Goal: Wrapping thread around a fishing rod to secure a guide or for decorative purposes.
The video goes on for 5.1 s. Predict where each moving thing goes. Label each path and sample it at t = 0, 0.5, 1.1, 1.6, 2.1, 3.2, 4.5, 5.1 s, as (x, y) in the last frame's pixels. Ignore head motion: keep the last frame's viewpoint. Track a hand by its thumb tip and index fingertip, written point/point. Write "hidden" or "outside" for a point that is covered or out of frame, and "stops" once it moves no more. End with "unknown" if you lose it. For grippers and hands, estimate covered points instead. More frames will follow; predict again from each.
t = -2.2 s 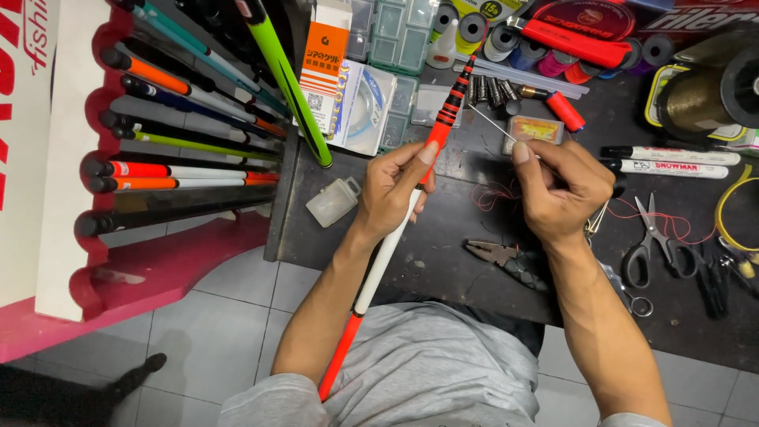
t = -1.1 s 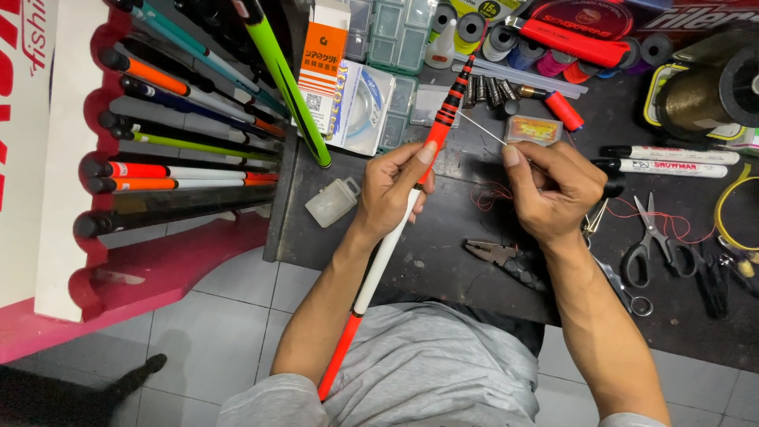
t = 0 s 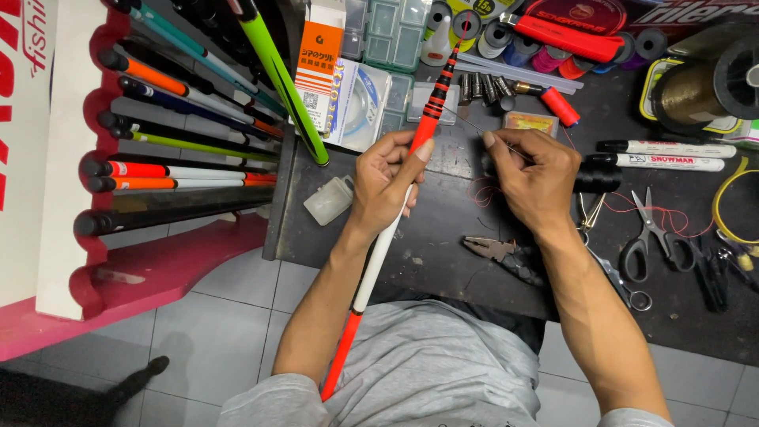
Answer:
left hand: (427, 148)/(428, 136) (427, 148)/(433, 139) (424, 147)/(442, 143) (429, 152)/(438, 140) (433, 156)/(432, 136) (425, 151)/(430, 138) (427, 149)/(425, 133) (427, 150)/(425, 134)
right hand: (490, 135)/(489, 137) (489, 135)/(489, 138) (501, 145)/(504, 148) (503, 144)/(506, 147) (498, 147)/(502, 149) (506, 127)/(505, 130) (495, 132)/(494, 138) (495, 132)/(495, 136)

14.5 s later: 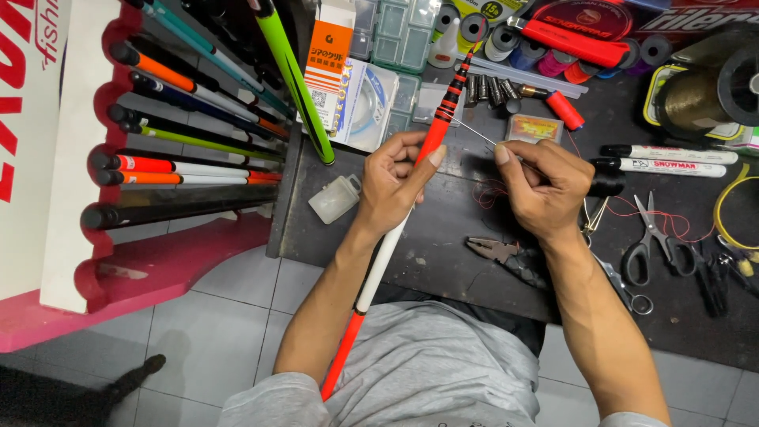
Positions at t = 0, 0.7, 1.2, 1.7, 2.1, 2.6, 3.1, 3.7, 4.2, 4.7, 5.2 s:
thin metal needle: (485, 139) (506, 128) (497, 136) (494, 138) (505, 129) (485, 143) (485, 143) (501, 136) stops
right hand: (497, 147)/(500, 150) (512, 137)/(512, 140) (498, 137)/(498, 141) (494, 139)/(492, 141) (511, 136)/(510, 139) (500, 151)/(503, 153) (497, 151)/(501, 153) (503, 136)/(503, 141) (498, 140)/(498, 143) (502, 139)/(500, 142) (514, 146)/(516, 149)

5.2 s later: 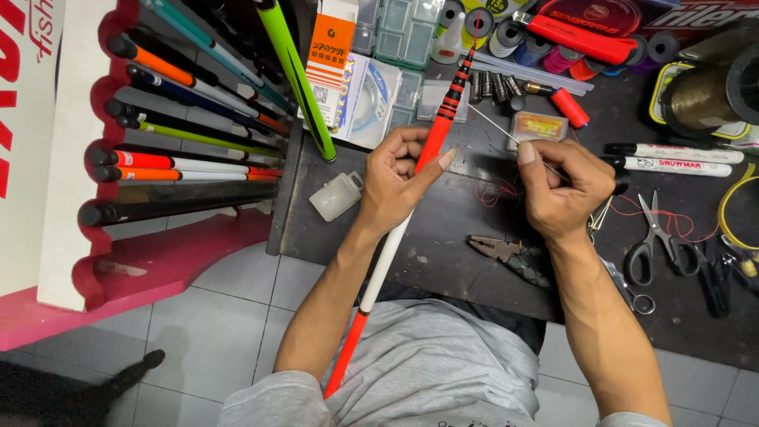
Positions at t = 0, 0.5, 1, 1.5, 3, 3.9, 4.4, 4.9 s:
thin metal needle: (508, 134) (494, 143) (493, 144) (492, 142) (540, 100) (548, 100) (565, 101) (554, 116)
left hand: (448, 157)/(434, 134) (449, 157)/(433, 135) (449, 157)/(434, 135) (447, 156)/(433, 135) (449, 154)/(437, 142) (451, 157)/(439, 148) stops
right hand: (520, 143)/(521, 146) (504, 149)/(506, 152) (503, 148)/(506, 151) (502, 147)/(506, 152) (553, 126)/(547, 127) (562, 124)/(555, 127) (563, 126)/(560, 129) (541, 130)/(544, 138)

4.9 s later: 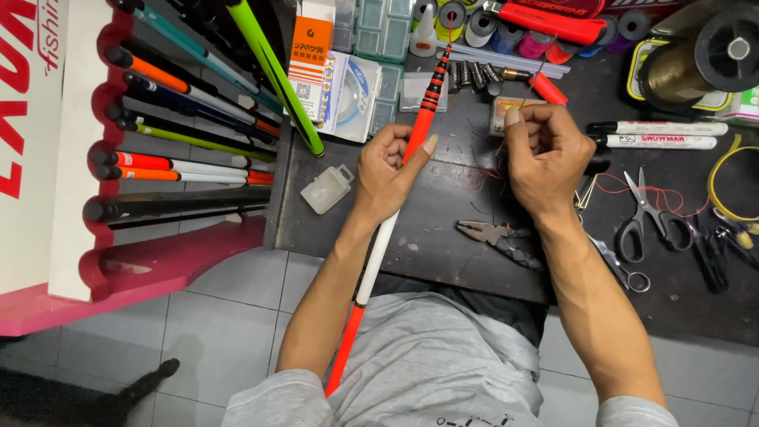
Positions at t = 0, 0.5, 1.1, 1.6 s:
thin metal needle: (525, 95) (516, 99) (511, 109) (502, 143)
right hand: (514, 109)/(517, 118) (507, 112)/(508, 121) (502, 134)/(509, 149) (493, 157)/(508, 175)

